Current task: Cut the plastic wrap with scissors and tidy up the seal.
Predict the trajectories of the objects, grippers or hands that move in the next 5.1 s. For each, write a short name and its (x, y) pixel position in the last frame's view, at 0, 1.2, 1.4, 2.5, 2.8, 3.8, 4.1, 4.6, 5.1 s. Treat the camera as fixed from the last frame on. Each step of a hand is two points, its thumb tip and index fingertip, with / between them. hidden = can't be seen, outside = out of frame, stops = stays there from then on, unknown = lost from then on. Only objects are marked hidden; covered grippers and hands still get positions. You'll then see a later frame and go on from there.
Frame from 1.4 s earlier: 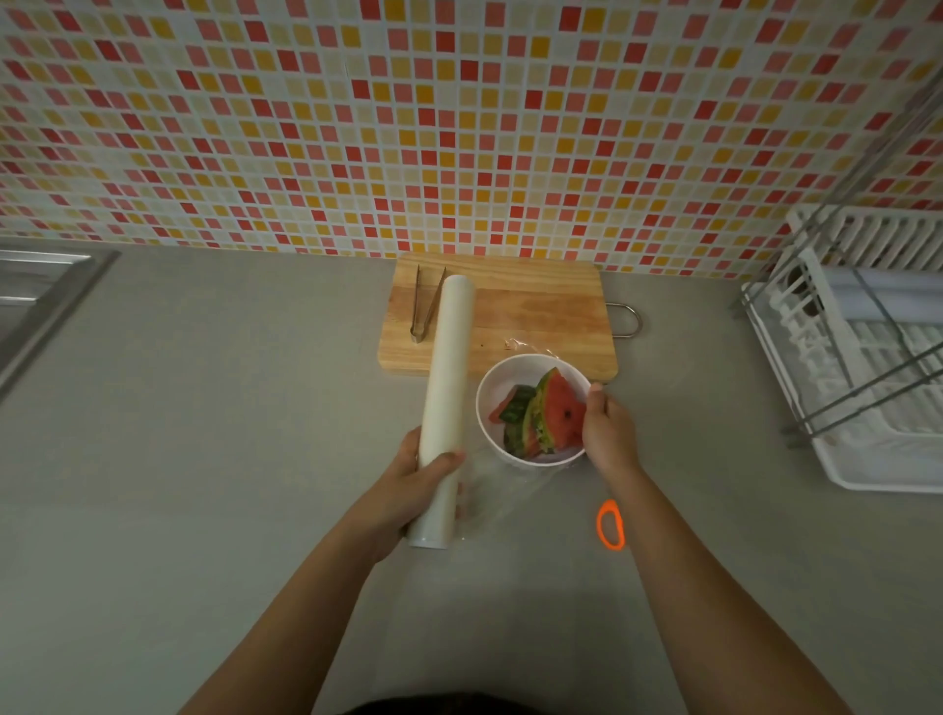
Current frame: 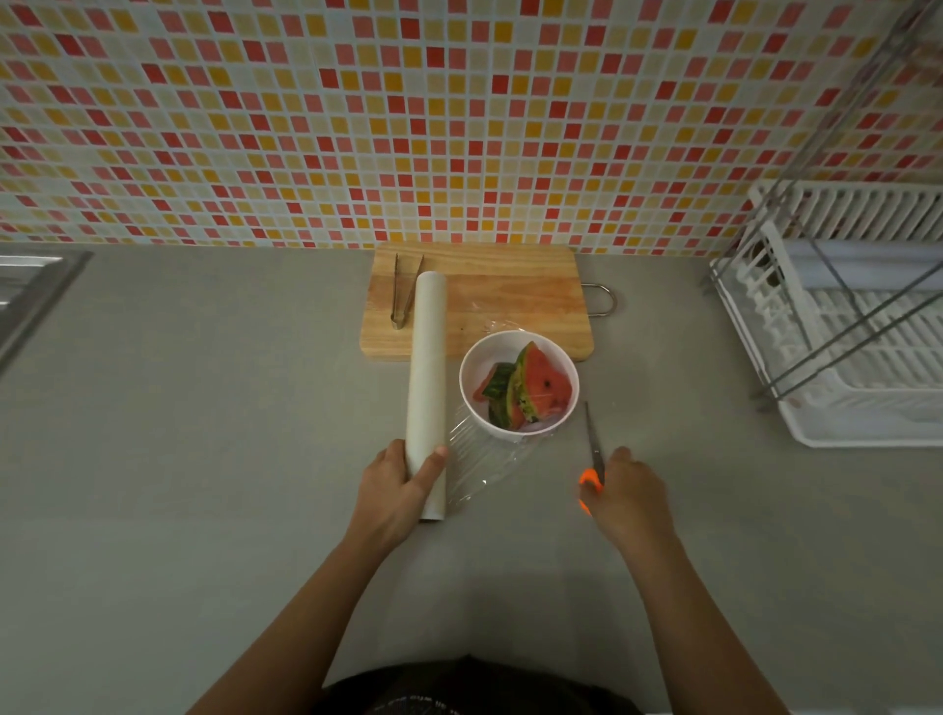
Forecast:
orange-handled scissors: (597, 464) (519, 461) (501, 529) (447, 567) (447, 563) (452, 524) (455, 508) (458, 468) (456, 432)
left hand: (437, 445)/(422, 465) (428, 429)/(422, 449) (427, 429)/(422, 454) (426, 430)/(424, 459) (426, 431)/(423, 462) (425, 430)/(420, 458) (427, 431)/(421, 463) (416, 433)/(422, 468) (413, 439)/(419, 473)
right hand: (592, 478)/(612, 473) (499, 488)/(514, 463) (483, 561)/(490, 538) (428, 592)/(416, 596) (428, 591)/(416, 601) (430, 538)/(435, 549) (435, 518)/(441, 533) (445, 474)/(440, 492) (441, 434)/(439, 453)

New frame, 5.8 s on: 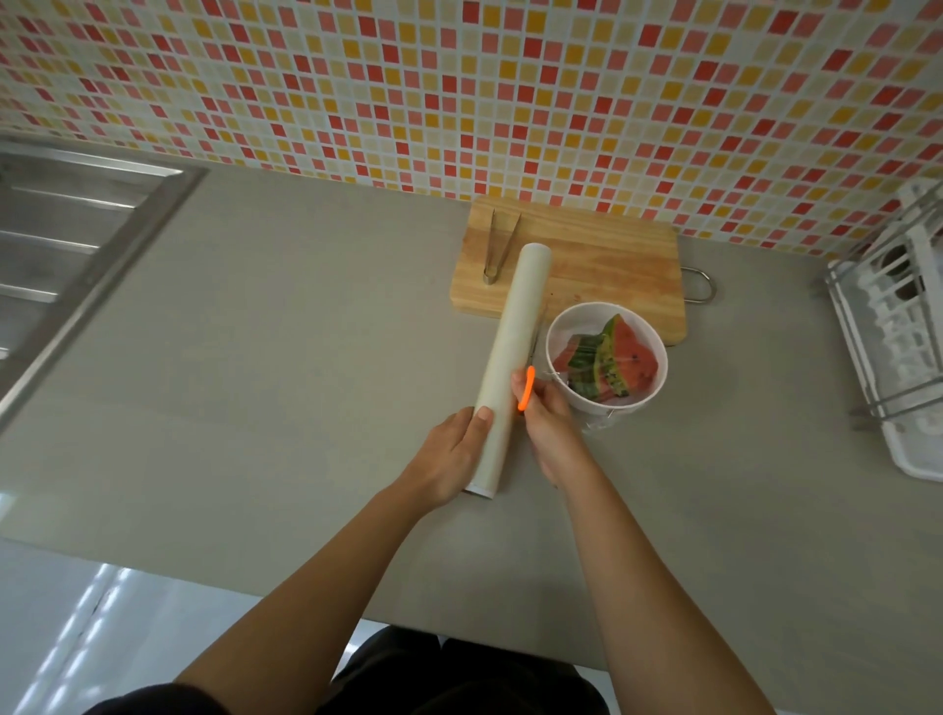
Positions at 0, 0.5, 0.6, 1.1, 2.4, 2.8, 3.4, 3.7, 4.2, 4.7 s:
roll of plastic wrap: (511, 363) (504, 366) (502, 365) (490, 360) (421, 364) (387, 372) (357, 398) (360, 396) (350, 396) (344, 397)
orange-handled scissors: (530, 370) (525, 376) (523, 375) (516, 398) (497, 327) (492, 308) (442, 406) (430, 416) (423, 413) (413, 399)
left hand: (483, 406)/(493, 434) (521, 320)/(511, 341) (521, 322)/(508, 338) (504, 315)/(496, 331) (442, 322)/(439, 327) (402, 326)/(408, 335) (353, 350)/(358, 377) (353, 349)/(355, 369) (343, 331)/(326, 328) (475, 357)/(485, 382)
right hand: (508, 374)/(508, 381) (512, 371)/(508, 381) (512, 371)/(510, 383) (508, 388)/(506, 408) (480, 311)/(479, 338) (471, 296)/(470, 320) (419, 404)/(436, 408) (407, 421)/(422, 417) (402, 419)/(403, 459) (643, 334)/(642, 338)

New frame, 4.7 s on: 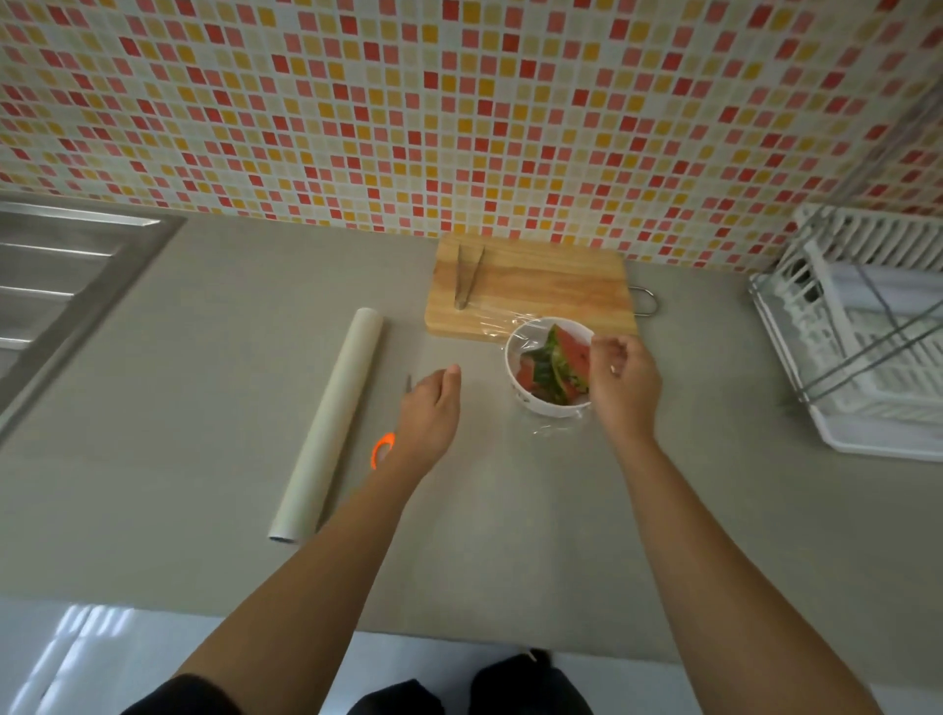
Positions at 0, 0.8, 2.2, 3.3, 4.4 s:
white bowl of watermelon slices: (556, 366) (542, 401) stops
clear sheet of plastic wrap: (548, 366) (542, 397) stops
left hand: (456, 369)/(467, 392) (487, 344)/(512, 370) (499, 344)/(490, 367) (498, 334)/(491, 358) (497, 352)/(507, 366)
right hand: (602, 338)/(601, 342) (615, 376)/(566, 416) (588, 342)/(589, 349) (582, 335)/(556, 343) (631, 335)/(557, 355)

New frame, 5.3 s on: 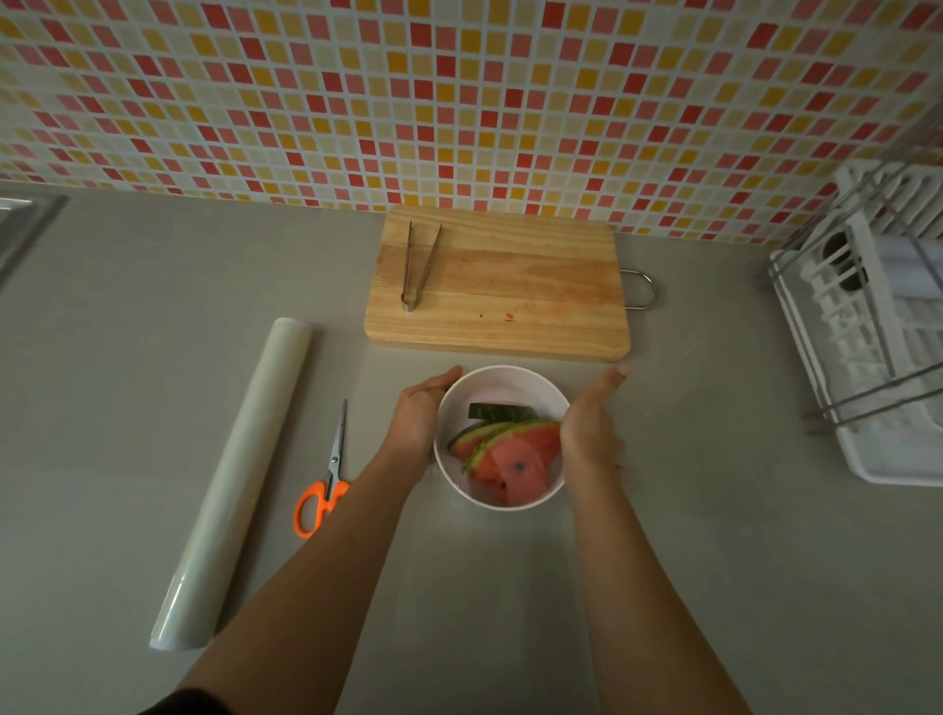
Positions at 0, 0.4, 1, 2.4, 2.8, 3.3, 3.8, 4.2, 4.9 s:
white bowl of watermelon slices: (504, 436) (510, 440) (511, 444) (505, 428) (487, 449) (489, 451) (488, 446) stops
clear sheet of plastic wrap: (504, 433) (510, 438) (512, 441) (505, 428) (487, 448) stops
left hand: (463, 373)/(481, 385) (466, 373)/(484, 389) (460, 399)/(489, 386) (406, 403)/(455, 432) (452, 394)/(457, 407) (457, 404)/(463, 407) (415, 350)/(425, 375) (419, 350)/(468, 361) (437, 349)/(479, 363)
right hand: (625, 369)/(569, 415) (632, 400)/(611, 367) (626, 378)/(539, 376) (587, 356)/(532, 398) (515, 384)/(512, 410) (527, 364)/(506, 370) (560, 352)/(533, 374) (540, 362)/(502, 371) (547, 345)/(490, 374)

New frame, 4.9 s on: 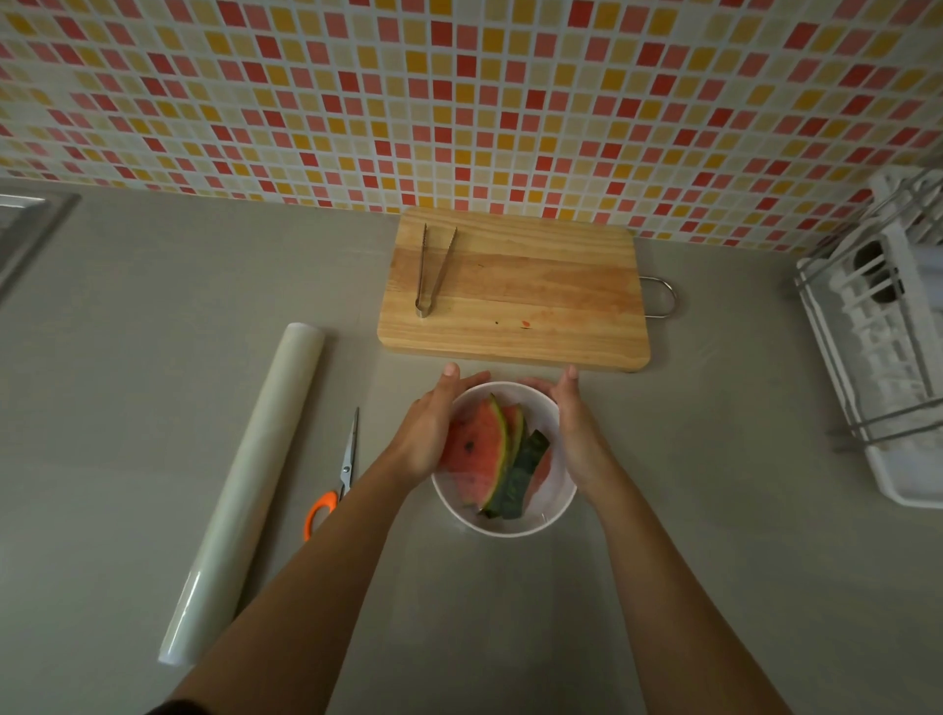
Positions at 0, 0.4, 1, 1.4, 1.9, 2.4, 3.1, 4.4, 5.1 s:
left hand: (453, 360)/(495, 374) (447, 361)/(465, 391) (361, 363)/(418, 377) (436, 381)/(486, 388) (462, 357)/(495, 355) (485, 342)/(518, 412) (412, 379)/(453, 416) (368, 397)/(421, 406) (418, 430)/(443, 403)
right hand: (568, 359)/(506, 386) (576, 364)/(528, 406) (663, 372)/(598, 380) (585, 381)/(510, 393) (585, 391)/(533, 384) (602, 397)/(533, 397) (603, 396)/(523, 397) (573, 392)/(547, 395) (565, 413)/(531, 407)

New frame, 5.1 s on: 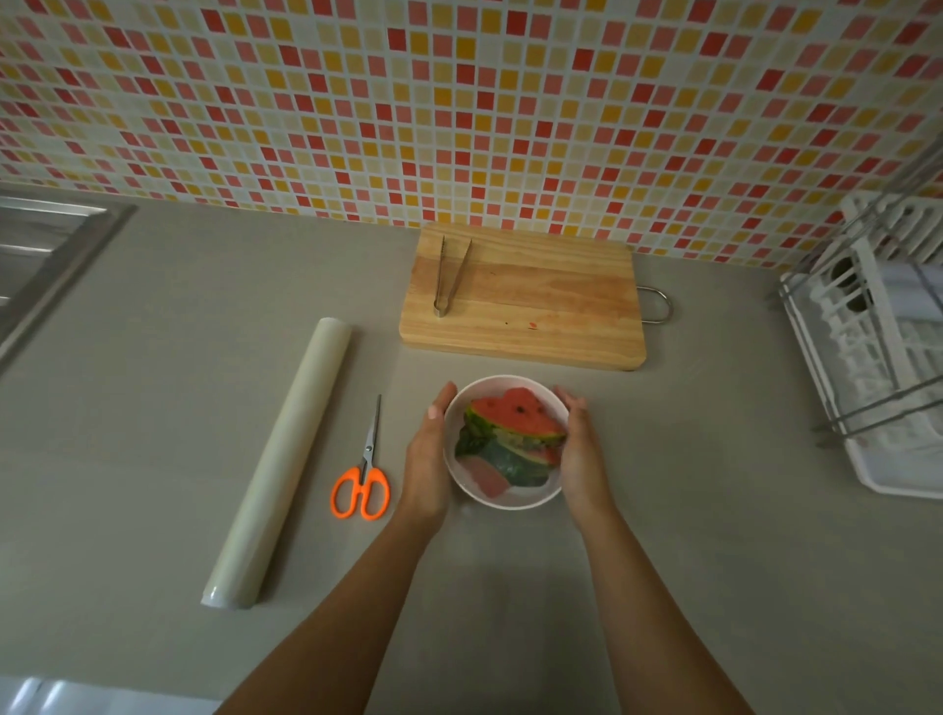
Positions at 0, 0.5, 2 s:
left hand: (437, 407)/(458, 389) (444, 373)/(490, 388) (428, 385)/(439, 411)
right hand: (569, 400)/(538, 395) (578, 417)/(540, 415) (578, 415)/(542, 419)

